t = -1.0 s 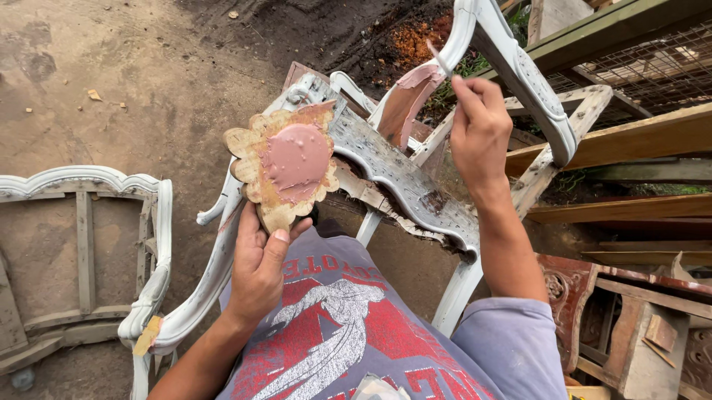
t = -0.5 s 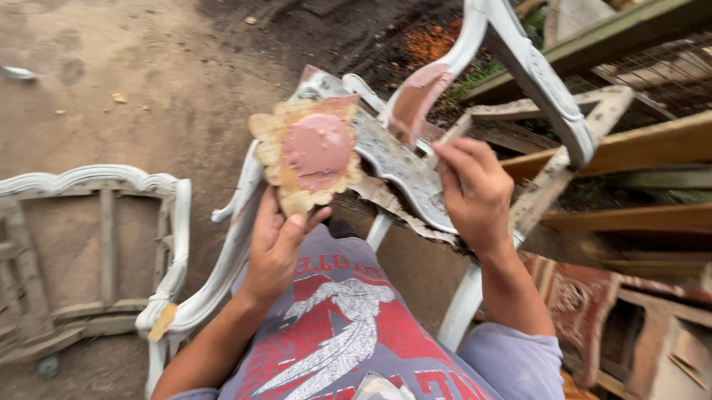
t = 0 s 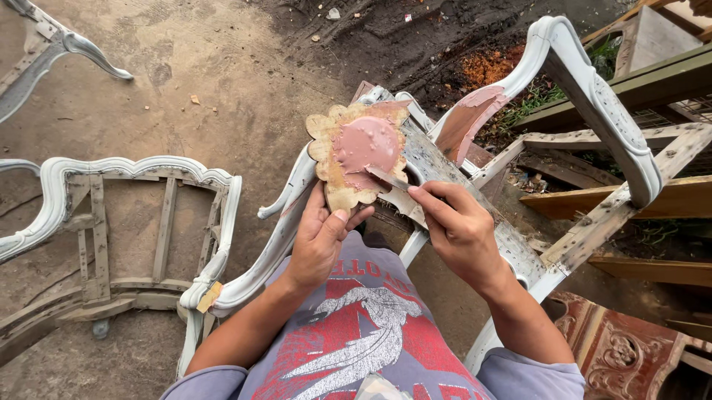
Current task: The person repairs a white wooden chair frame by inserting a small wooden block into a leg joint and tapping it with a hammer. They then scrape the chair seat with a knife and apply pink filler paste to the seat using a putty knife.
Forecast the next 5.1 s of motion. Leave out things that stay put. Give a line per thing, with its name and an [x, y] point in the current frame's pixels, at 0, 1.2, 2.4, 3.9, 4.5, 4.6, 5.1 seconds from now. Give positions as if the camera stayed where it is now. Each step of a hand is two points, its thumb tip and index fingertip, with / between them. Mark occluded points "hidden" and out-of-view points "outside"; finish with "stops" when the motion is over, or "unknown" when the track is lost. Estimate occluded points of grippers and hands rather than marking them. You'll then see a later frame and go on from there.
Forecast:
metal putty knife: [396, 183] [487, 117] [473, 133] [484, 96] [463, 126] [469, 107] [469, 137]
right hand: [426, 207]/[413, 189] [503, 144]/[498, 127] [496, 155]/[484, 139] [503, 122]/[487, 105] [489, 139]/[476, 127] [495, 134]/[486, 117] [490, 161]/[485, 144]

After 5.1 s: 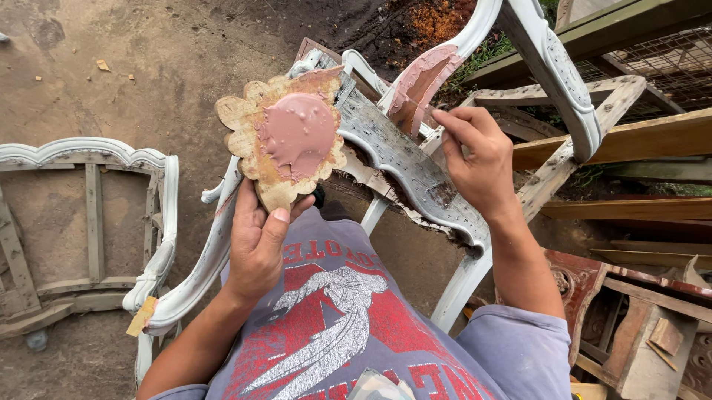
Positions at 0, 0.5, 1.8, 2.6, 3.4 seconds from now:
scalloped wooden palette with pink filler: [284, 139] [290, 135] [307, 138] [305, 134] [313, 134]
metal putty knife: [423, 108] [450, 108] [439, 97] [453, 124] [345, 168]
left hand: [283, 208]/[270, 158] [286, 204]/[273, 153] [302, 206]/[288, 155] stops
right hand: [446, 133]/[440, 115] [461, 132]/[462, 117] [449, 130]/[448, 111] [464, 151]/[454, 134] [385, 189]/[371, 174]

